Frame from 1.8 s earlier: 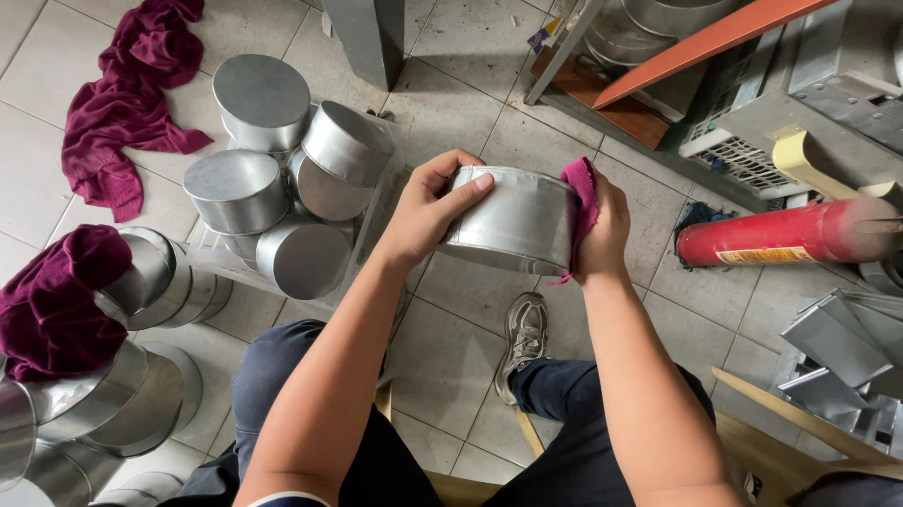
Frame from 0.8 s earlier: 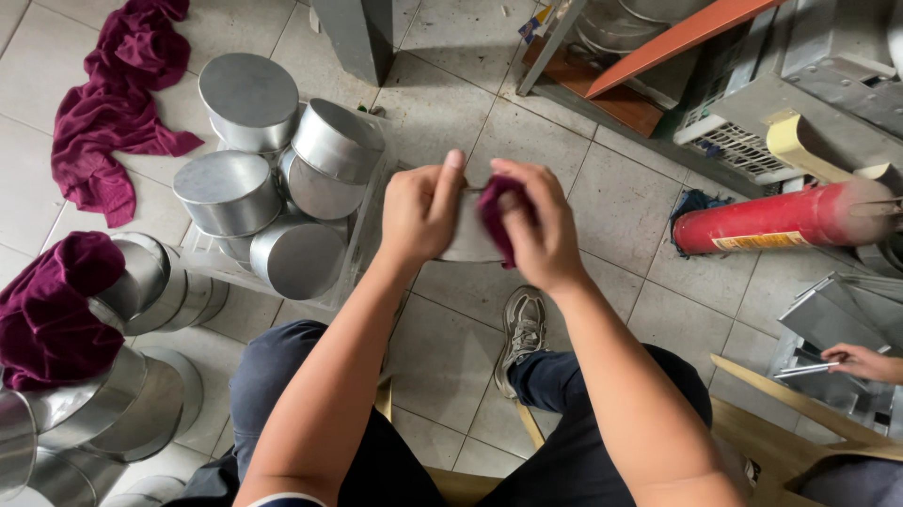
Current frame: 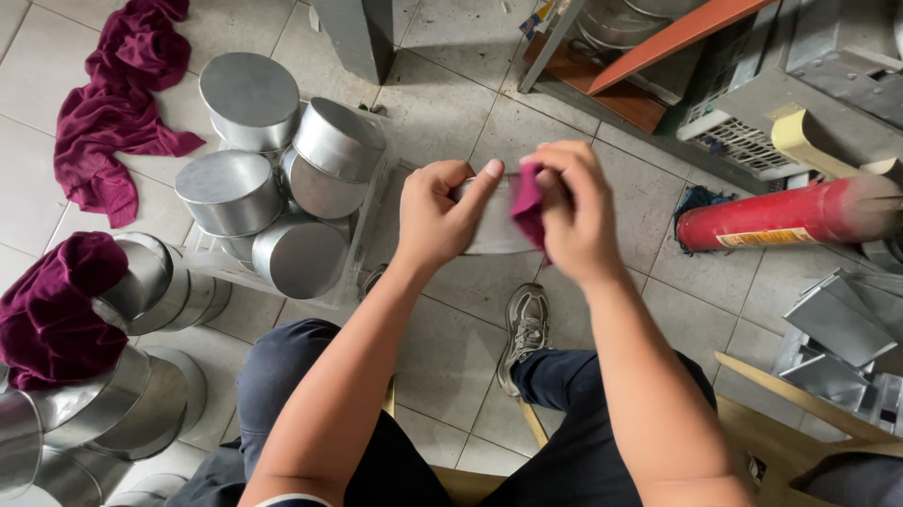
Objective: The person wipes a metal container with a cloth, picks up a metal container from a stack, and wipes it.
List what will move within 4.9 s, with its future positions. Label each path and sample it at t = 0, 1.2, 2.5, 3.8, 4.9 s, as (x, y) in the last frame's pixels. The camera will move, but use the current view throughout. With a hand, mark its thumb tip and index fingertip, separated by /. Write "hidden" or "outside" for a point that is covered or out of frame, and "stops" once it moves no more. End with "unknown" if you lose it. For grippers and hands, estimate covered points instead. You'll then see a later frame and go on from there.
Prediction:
round metal container: (497, 218) (477, 185) (505, 188) (475, 144) (467, 120)
small magenta cloth: (528, 206) (477, 202) (592, 221) (564, 164) (578, 139)
left hand: (497, 165)/(471, 203) (451, 148)/(438, 205) (420, 135)/(457, 160) (475, 171)/(417, 101) (481, 173)/(412, 81)
right hand: (542, 171)/(526, 163) (469, 225)/(491, 160) (607, 174)/(565, 194) (587, 153)/(586, 139) (585, 194)/(588, 145)

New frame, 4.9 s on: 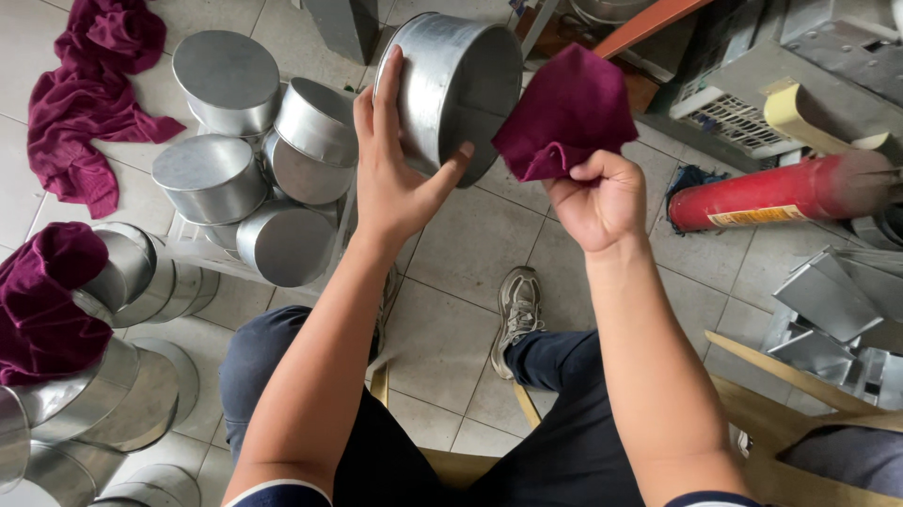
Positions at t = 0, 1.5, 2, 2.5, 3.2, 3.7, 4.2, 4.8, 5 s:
round metal container: (451, 96) (338, 399) (297, 356) (148, 161) (194, 162) (197, 164) (212, 162) stops
small magenta cloth: (567, 115) (420, 344) (442, 280) (455, 236) (440, 255) (440, 257) (440, 255) (449, 246) (451, 242)
round metal container: (319, 121) (319, 121) (319, 121) (319, 121) (319, 121) (319, 121) (319, 121) (328, 106) (334, 95)
left hand: (468, 151)/(392, 54) (359, 302)/(331, 235) (377, 330)/(262, 223) (269, 175)/(161, 74) (287, 196)/(229, 98) (299, 202)/(243, 102) (322, 151)/(344, 96) (319, 142)/(338, 95) (314, 117)/(334, 73)
right hand: (576, 173)/(578, 122) (395, 363)/(407, 344) (419, 278)/(404, 256) (462, 227)/(457, 220) (444, 248)/(437, 241) (443, 250)/(435, 246) (447, 244)/(441, 239) (454, 237)/(447, 230) (458, 233)/(454, 227)

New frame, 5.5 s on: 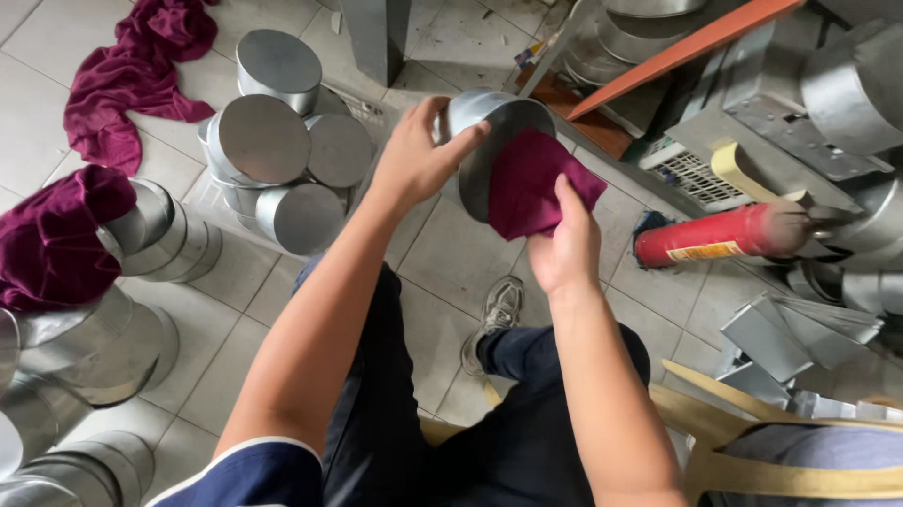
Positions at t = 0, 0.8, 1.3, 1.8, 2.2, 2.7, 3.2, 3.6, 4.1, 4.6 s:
small magenta cloth: (538, 180) (559, 167) (577, 175) (567, 168) (567, 194) (566, 182) (520, 204) (554, 195) (597, 188) (629, 211)
round metal container: (497, 152) (531, 181) (550, 193) (545, 183) (557, 155) (571, 143) (570, 143) (566, 165) (576, 149) (594, 151)
left hand: (483, 127)/(452, 105) (525, 158)/(488, 123) (549, 167)/(517, 136) (543, 167)/(509, 118) (555, 183)/(521, 99) (545, 159)/(508, 85) (522, 134)/(495, 85) (549, 169)/(523, 101) (553, 211)/(533, 99) (566, 214)/(545, 136)
right hand: (561, 175)/(551, 163) (510, 196)/(522, 151) (526, 211)/(537, 163) (519, 231)/(534, 190) (583, 159)/(534, 140) (574, 169)/(566, 153) (523, 223)/(507, 217) (516, 234)/(510, 207) (638, 147)/(603, 133) (672, 130)/(625, 126)

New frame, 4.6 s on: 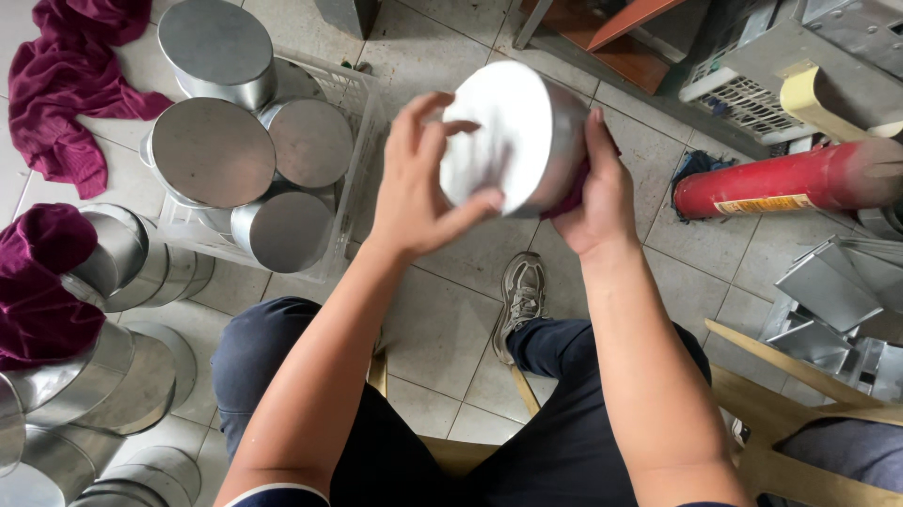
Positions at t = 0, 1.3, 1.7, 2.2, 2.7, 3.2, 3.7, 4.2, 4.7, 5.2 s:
small magenta cloth: (571, 190) (461, 182) (464, 178) (474, 177) (502, 171) (521, 159) (528, 145) (495, 153) (500, 145) (487, 154)
round metal container: (514, 139) (445, 151) (452, 160) (446, 165) (442, 163) (448, 164) (455, 180) (446, 143) (458, 158) (467, 165)
left hand: (506, 206)/(474, 128) (416, 114)/(404, 164) (420, 112)/(412, 163) (418, 111)/(404, 167) (408, 109)/(391, 163) (410, 108)/(397, 158) (430, 122)/(417, 166) (359, 97)/(397, 124) (394, 115)/(419, 141) (411, 131)/(430, 156)
right hand: (596, 102)/(553, 104) (458, 218)/(442, 188) (460, 211)/(445, 163) (475, 208)/(464, 157) (507, 171)/(506, 118) (503, 177)/(490, 158) (532, 169)/(514, 159) (479, 195)/(475, 139) (472, 187)/(476, 130) (458, 208)/(445, 149)

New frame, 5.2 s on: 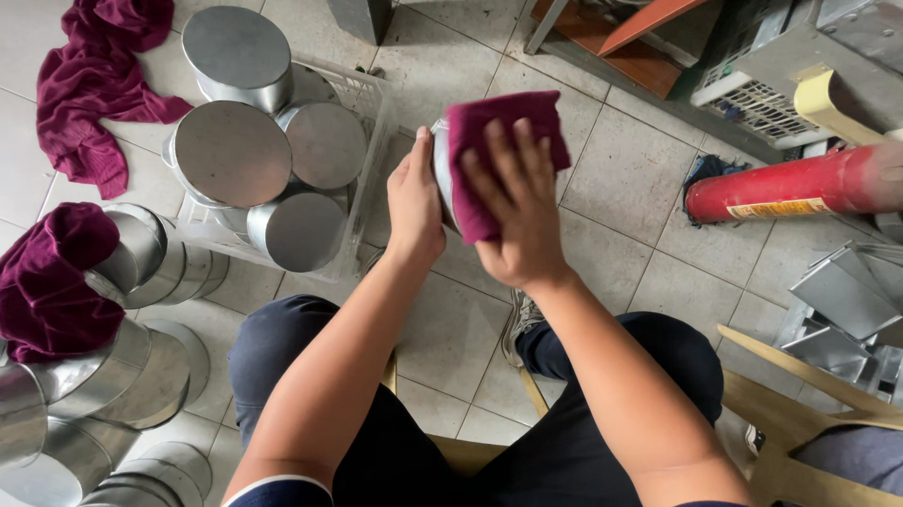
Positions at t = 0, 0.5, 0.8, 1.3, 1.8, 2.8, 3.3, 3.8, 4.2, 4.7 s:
small magenta cloth: (501, 158) (482, 172) (508, 154) (520, 146) (509, 158) (510, 152) (516, 148) (517, 158) (555, 230) (557, 145)
round metal container: (480, 169) (498, 169) (460, 146) (461, 150) (459, 150) (460, 149) (454, 138) (470, 175) (497, 174) (497, 200)
left hand: (425, 135)/(443, 160) (428, 130)/(448, 154) (384, 97)/(416, 118) (391, 103)/(420, 126) (387, 103)/(415, 122) (385, 99)/(412, 125) (381, 88)/(414, 109) (459, 128)/(442, 169) (429, 125)/(420, 163) (497, 163)/(474, 194)
right hand: (471, 211)/(460, 153) (459, 227)/(436, 177) (495, 198)/(487, 144) (509, 185)/(505, 130) (492, 201)/(488, 152) (498, 197)/(489, 144) (505, 193)/(517, 140) (526, 178)/(509, 132) (558, 144)/(529, 144) (543, 147)/(526, 163)

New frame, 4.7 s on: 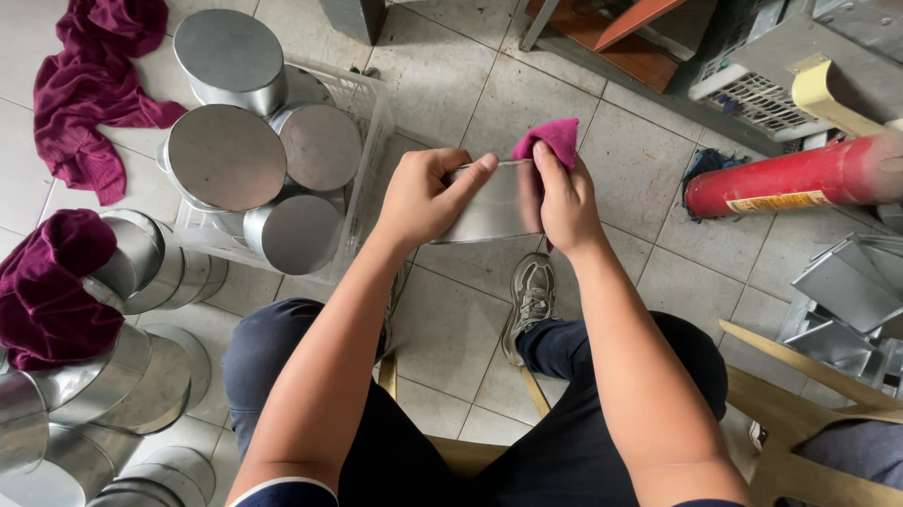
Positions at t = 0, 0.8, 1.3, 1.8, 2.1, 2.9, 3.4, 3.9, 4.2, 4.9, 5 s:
small magenta cloth: (550, 144) (462, 193) (478, 180) (489, 161) (480, 192) (475, 191) (488, 188) (566, 165) (563, 155) (478, 172) (490, 154)
round metal container: (491, 200) (444, 159) (444, 166) (454, 181) (449, 168) (446, 162) (449, 165) (479, 184) (489, 197) (451, 168) (465, 191)
left hand: (489, 163)/(468, 195) (390, 106)/(402, 169) (386, 106)/(401, 173) (410, 114)/(416, 183) (395, 109)/(412, 174) (384, 101)/(405, 164) (380, 98)/(401, 159) (392, 101)/(402, 164) (474, 150)/(461, 169) (418, 110)/(412, 175) (451, 127)/(434, 187)
right hand: (536, 146)/(520, 162) (464, 238)/(442, 201) (487, 212)/(465, 174) (491, 191)/(483, 148) (492, 216)/(469, 190) (485, 230)/(456, 196) (506, 222)/(477, 185) (555, 146)/(541, 138) (558, 141)/(536, 164) (488, 198)/(473, 177) (499, 181)/(489, 140)

